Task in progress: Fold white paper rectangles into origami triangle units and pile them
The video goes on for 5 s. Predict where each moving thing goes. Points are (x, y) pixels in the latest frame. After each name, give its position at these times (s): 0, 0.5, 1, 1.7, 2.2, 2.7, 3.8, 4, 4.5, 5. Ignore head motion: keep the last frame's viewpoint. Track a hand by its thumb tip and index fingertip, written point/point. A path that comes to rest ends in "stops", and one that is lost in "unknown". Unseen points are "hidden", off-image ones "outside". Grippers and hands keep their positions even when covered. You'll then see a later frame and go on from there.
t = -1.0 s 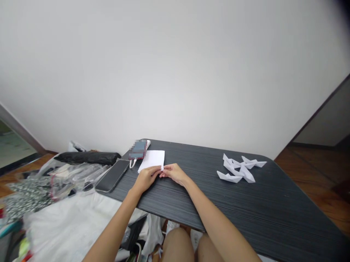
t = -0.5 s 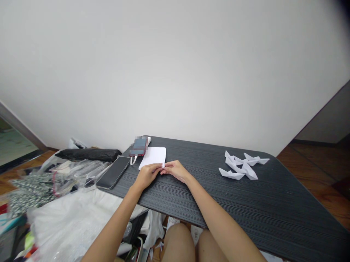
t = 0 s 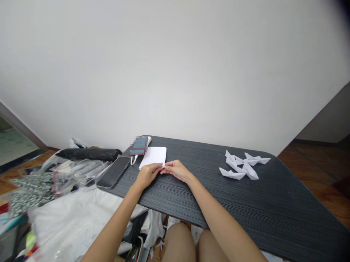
white paper sheet: (154, 156) (154, 156) (154, 156) (154, 157) (156, 152) (187, 153) (202, 156) (203, 157) (202, 149) (208, 161)
left hand: (162, 169)/(164, 166) (161, 169)/(164, 166) (161, 169)/(164, 166) (162, 169)/(164, 167) (150, 154)/(150, 153) (185, 129)/(184, 132) (195, 148)/(197, 149) (195, 147)/(196, 143) (199, 148)/(195, 142) (205, 157)/(205, 148)
right hand: (163, 167)/(160, 168) (163, 167)/(160, 168) (162, 168)/(160, 168) (162, 169)/(160, 169) (159, 171)/(161, 175) (198, 158)/(198, 160) (212, 154)/(208, 148) (215, 154)/(209, 149) (216, 156)/(208, 150) (214, 152)/(211, 150)

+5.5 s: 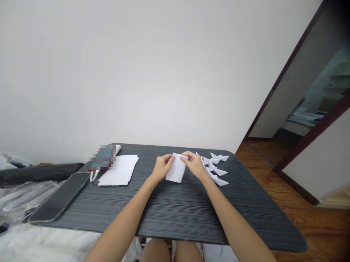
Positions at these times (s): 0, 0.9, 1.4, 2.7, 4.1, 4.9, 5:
white paper sheet: (176, 168) (175, 167) (171, 164) (175, 169) (179, 163) stops
left hand: (174, 158)/(177, 159) (171, 156)/(173, 158) (166, 153)/(168, 156) (173, 160)/(175, 161) (170, 151)/(177, 159) (176, 157)/(179, 166) (176, 158)/(177, 164)
right hand: (181, 158)/(181, 158) (182, 156)/(180, 160) (176, 166)/(177, 169) (178, 161)/(175, 163) (183, 160)/(177, 156) (184, 163)/(178, 156) (184, 164)/(177, 156)

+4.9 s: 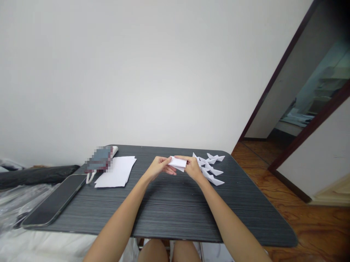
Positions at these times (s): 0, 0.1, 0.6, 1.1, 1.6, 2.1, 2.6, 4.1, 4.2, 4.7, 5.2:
white paper sheet: (178, 163) (176, 164) (174, 172) (174, 171) (175, 169) (176, 170) (175, 167) (177, 159) (178, 160) (179, 162) (176, 158)
left hand: (173, 158)/(176, 166) (172, 159)/(174, 165) (173, 164)/(172, 170) (171, 162)/(170, 171) (174, 165)/(177, 165) (173, 164)/(176, 167) (171, 160)/(171, 164) (169, 156)/(171, 150) (171, 158)/(173, 151) (173, 163)/(175, 157) (170, 159)/(173, 158)
right hand: (180, 163)/(174, 157) (181, 164)/(174, 156) (176, 165)/(174, 163) (177, 164)/(178, 165) (178, 164)/(179, 165) (178, 163)/(177, 161) (179, 159)/(176, 162) (181, 154)/(179, 161) (182, 154)/(180, 161) (182, 155)/(181, 161) (178, 161)/(178, 158)

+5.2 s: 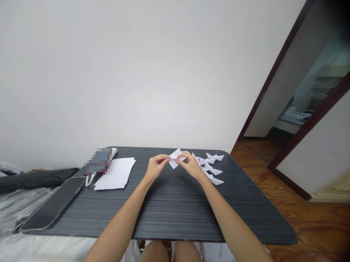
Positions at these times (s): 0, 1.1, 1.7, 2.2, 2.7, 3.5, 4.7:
white paper sheet: (175, 159) (177, 162) (176, 161) (176, 164) (178, 166) (178, 168) (177, 164)
left hand: (170, 159)/(172, 159) (173, 163)/(174, 160) (172, 161)/(175, 157) (171, 164)/(171, 170) (172, 162)/(175, 161) (173, 163)/(173, 169) (170, 159)/(176, 157)

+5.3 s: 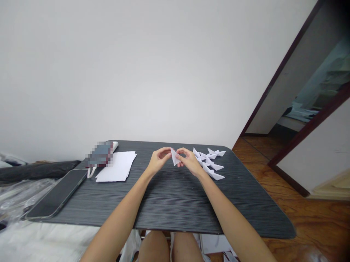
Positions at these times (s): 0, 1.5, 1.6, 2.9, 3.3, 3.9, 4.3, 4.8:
white paper sheet: (175, 157) (174, 163) (175, 162) (177, 167) (176, 166) (174, 164) stops
left hand: (172, 155)/(174, 151) (173, 159)/(173, 159) (173, 160)/(173, 160) (174, 170)/(178, 166) unknown
right hand: (177, 156)/(177, 153) (175, 157)/(175, 156) (176, 157)/(175, 155) (178, 163)/(175, 157) (176, 169)/(173, 167) (179, 164)/(174, 165) (179, 162)/(177, 164) (180, 163)/(180, 163)

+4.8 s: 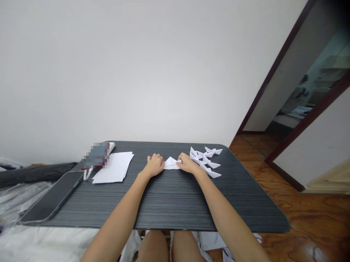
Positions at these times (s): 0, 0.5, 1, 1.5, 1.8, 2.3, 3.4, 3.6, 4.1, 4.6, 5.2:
white paper sheet: (171, 164) (172, 163) (171, 164) (170, 167) (171, 162) (170, 164) (170, 165) (170, 164) (170, 164) (170, 163) (170, 156)
left hand: (164, 162)/(163, 165) (170, 163)/(172, 166) (161, 163)/(165, 162) (162, 161)/(166, 159) (167, 159)/(168, 160) (168, 165)/(166, 167) (164, 164)/(164, 164) (164, 165)/(166, 164) (166, 164)/(169, 162) (160, 163)/(167, 162) (166, 157)/(165, 160)
right hand: (178, 163)/(178, 163) (175, 162)/(174, 161) (183, 163)/(179, 160) (173, 164)/(174, 160) (174, 159)/(174, 157) (174, 164)/(174, 165) (175, 164)/(173, 162) (175, 163)/(174, 161) (176, 163)/(172, 161) (179, 160)/(176, 159) (174, 158)/(174, 155)

